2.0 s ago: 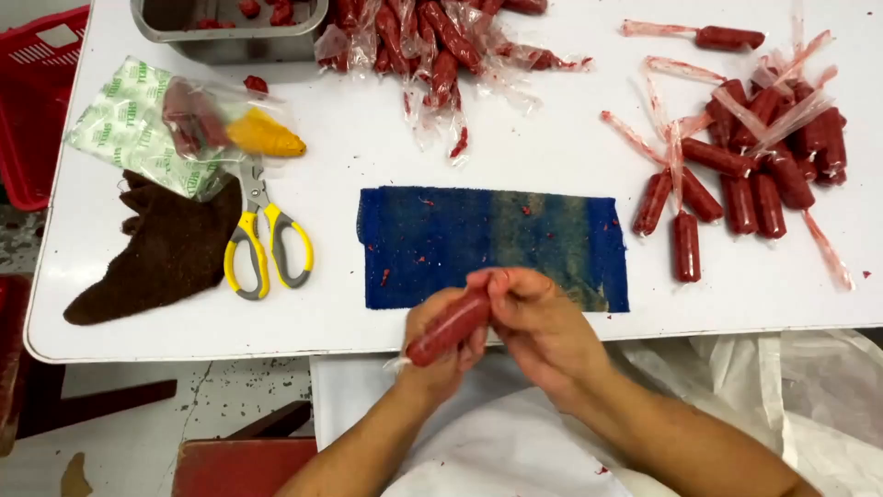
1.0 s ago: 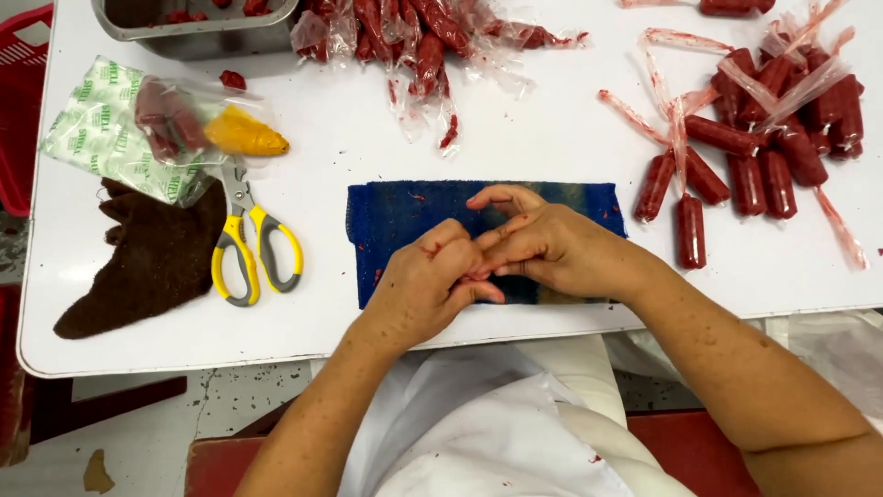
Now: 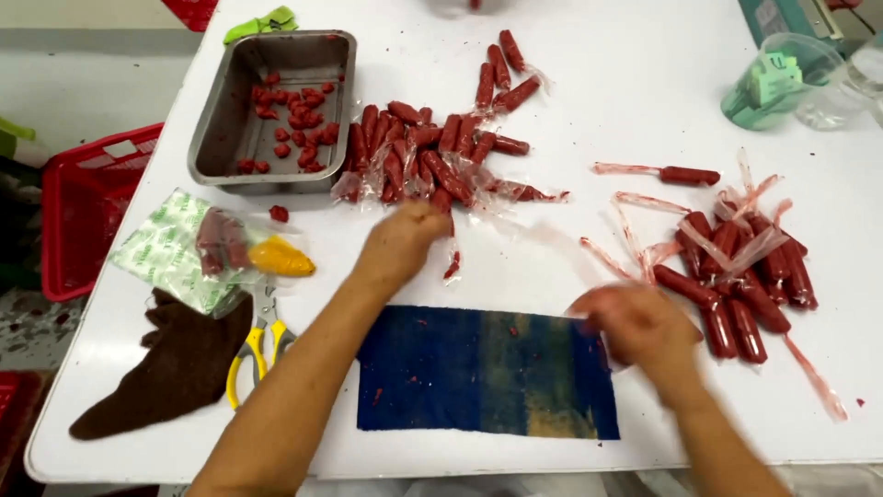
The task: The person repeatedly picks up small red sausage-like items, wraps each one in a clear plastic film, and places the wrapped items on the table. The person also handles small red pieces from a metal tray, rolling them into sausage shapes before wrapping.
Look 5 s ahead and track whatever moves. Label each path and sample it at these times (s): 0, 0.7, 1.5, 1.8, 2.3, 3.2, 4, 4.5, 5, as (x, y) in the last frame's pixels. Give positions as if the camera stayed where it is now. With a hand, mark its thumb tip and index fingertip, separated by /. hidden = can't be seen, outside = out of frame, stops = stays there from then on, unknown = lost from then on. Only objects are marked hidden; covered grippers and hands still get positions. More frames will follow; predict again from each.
red sausage in clear film: (607, 329) (653, 240) stops
red sausage in clear film: (440, 207) (482, 324) (476, 399) (483, 383) outside (465, 408) (493, 411) (663, 274) (617, 268)
red sausage in clear film: hidden hidden hidden hidden hidden hidden hidden (458, 140) (454, 231)
left hand: (440, 237)/(449, 231) (497, 307)/(494, 329) (472, 267)/(482, 307) (295, 471)/(359, 362) outside (497, 449)/(473, 387) (497, 393)/(509, 420) (461, 174)/(486, 147) (474, 195)/(473, 197)
right hand: (600, 299)/(580, 307) (558, 258)/(532, 240) (480, 370)/(472, 394) (479, 386)/(464, 401) outside (477, 412)/(474, 418) (492, 414)/(459, 368) (643, 286)/(652, 238) (522, 275)/(513, 240)

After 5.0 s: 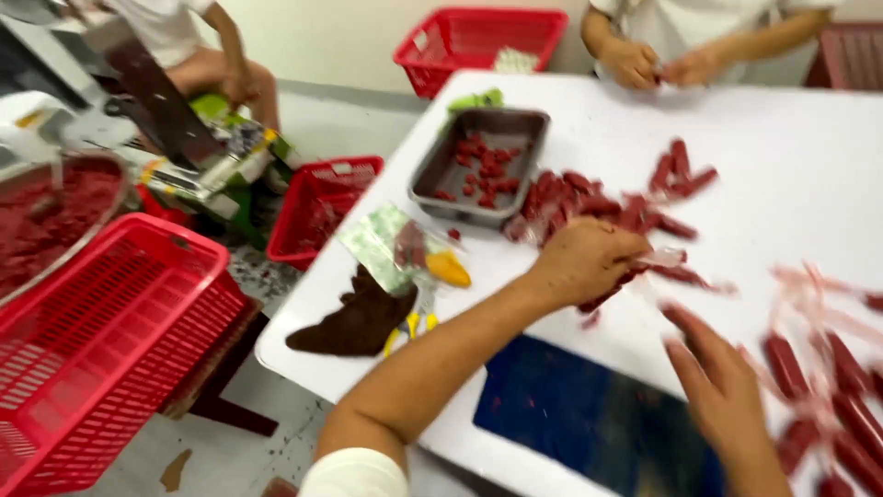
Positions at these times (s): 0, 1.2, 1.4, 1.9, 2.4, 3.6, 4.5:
red sausage in clear film: (610, 286) (610, 426) (607, 411) (580, 453) (551, 494) (595, 437) (806, 437)
left hand: (639, 259)/(636, 262) (642, 351)/(646, 371) (632, 386)/(647, 403) outside (572, 472)/(586, 481) (605, 480)/(576, 450) (595, 274)/(589, 270)
right hand: (670, 343)/(667, 310) (614, 394)/(605, 412) (604, 412)/(589, 416) outside (602, 474)/(598, 470) (595, 431)/(599, 425) (813, 399)/(772, 400)

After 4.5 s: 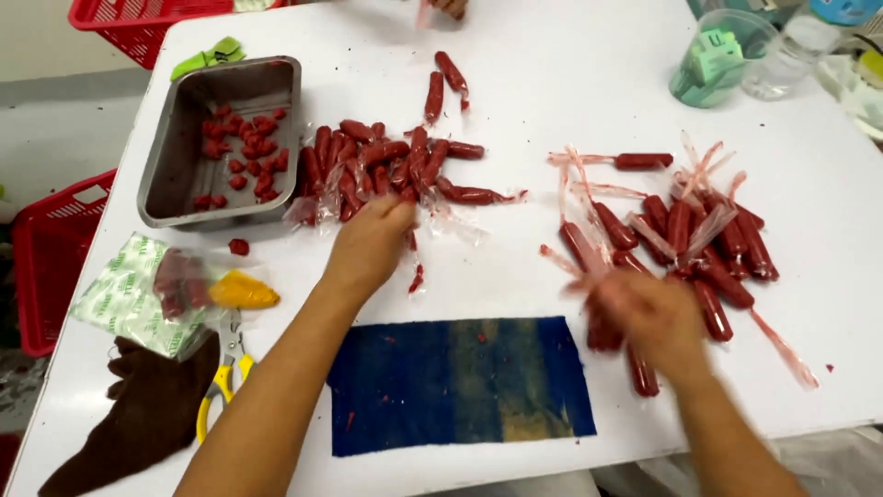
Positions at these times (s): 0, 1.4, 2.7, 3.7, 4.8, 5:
red sausage in clear film: (603, 320) (641, 247) stops
red sausage in clear film: (406, 207) (362, 308) (361, 379) (140, 455) (371, 407) (423, 423)
left hand: (408, 228)/(400, 227) (403, 274)/(356, 158) (405, 380)/(393, 363) (265, 447)/(285, 404) (387, 362)/(412, 364) (437, 401)/(447, 399)
right hand: (600, 283)/(575, 295) (427, 240)/(417, 223) (426, 346)/(421, 347) (309, 32)/(270, 17) (409, 383)/(421, 407) (442, 404)/(448, 410)

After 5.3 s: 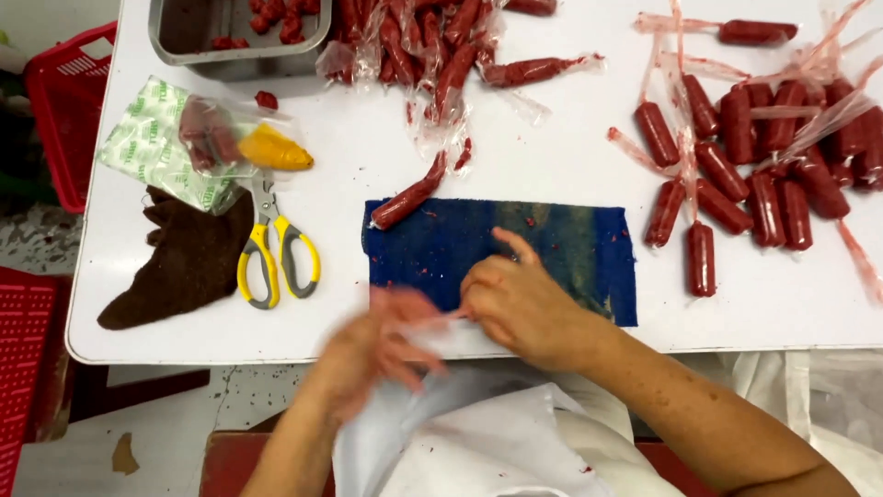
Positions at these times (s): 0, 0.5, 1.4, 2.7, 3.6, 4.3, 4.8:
red sausage in clear film: (476, 311) (497, 281) (473, 254) (522, 322) (672, 109) stops
red sausage in clear film: (407, 200) (407, 200) (407, 200) (407, 200) (467, 236) (429, 277) (371, 291)
left hand: (370, 297)/(423, 308) (469, 353)/(487, 374) (486, 277)/(496, 297) (464, 261)/(470, 260) (469, 250)/(477, 250) (455, 287)/(441, 297) (411, 318)/(417, 278)
right hand: (476, 314)/(474, 318) (477, 349)/(478, 354) (499, 276)/(495, 279) (503, 312)/(479, 269) (534, 179)/(507, 190) (456, 263)/(456, 262) (436, 230)/(442, 243)

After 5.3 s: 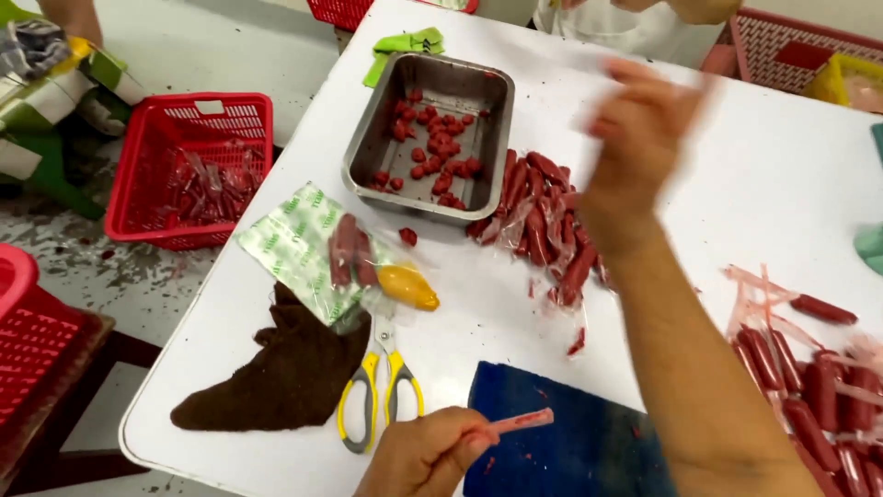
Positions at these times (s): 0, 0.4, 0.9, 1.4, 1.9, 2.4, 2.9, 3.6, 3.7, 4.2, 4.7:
red sausage in clear film: (462, 439) (466, 333) (568, 467) outside (571, 441) outside (609, 483) (794, 383) stops
red sausage in clear film: (636, 284) (636, 284) (636, 284) (636, 284) (636, 284) (636, 284) (636, 284) (672, 298) (690, 360) outside (558, 496)
left hand: (482, 429)/(491, 431) (470, 321)/(480, 339) (467, 470)/(493, 437) outside (589, 479)/outside outside (641, 480)/(643, 479) (675, 310)/(681, 260) (702, 353)/(704, 305) outside/(593, 494) outside
right hand: (602, 125)/(578, 122) (477, 332)/(445, 323) (550, 458)/(558, 462) outside outside outside (607, 473)/(609, 434) (657, 468)/(649, 431) (662, 440)/(649, 395) (678, 496)/(690, 434) (594, 496)/(587, 481)

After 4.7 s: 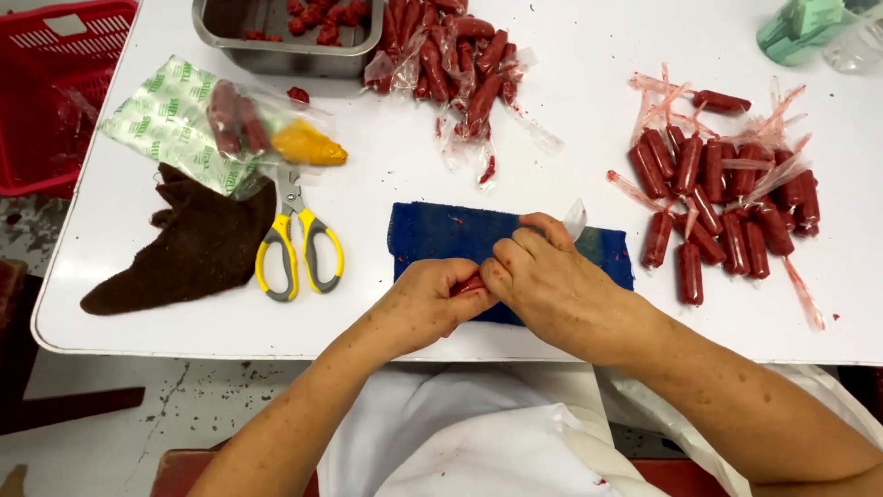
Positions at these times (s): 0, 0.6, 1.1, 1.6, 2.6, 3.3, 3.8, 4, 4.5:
red sausage in clear film: (469, 287) (442, 307) (370, 246) (284, 115) (483, 281) (524, 271) (543, 306) (546, 294) (591, 298)
left hand: (488, 297)/(480, 303) (470, 319)/(454, 314) (410, 246)/(421, 214) (316, 132)/(327, 113) (467, 368)/(467, 365) (526, 298)/(526, 313) (548, 332)/(519, 300) (537, 338)/(501, 294) (523, 268)/(513, 267)
right hand: (502, 281)/(495, 270) (468, 280)/(469, 281) (405, 194)/(420, 183) (328, 124)/(296, 134) (476, 329)/(473, 332) (543, 285)/(530, 282) (536, 312)/(527, 320) (514, 303)/(510, 293) (542, 289)/(517, 302)

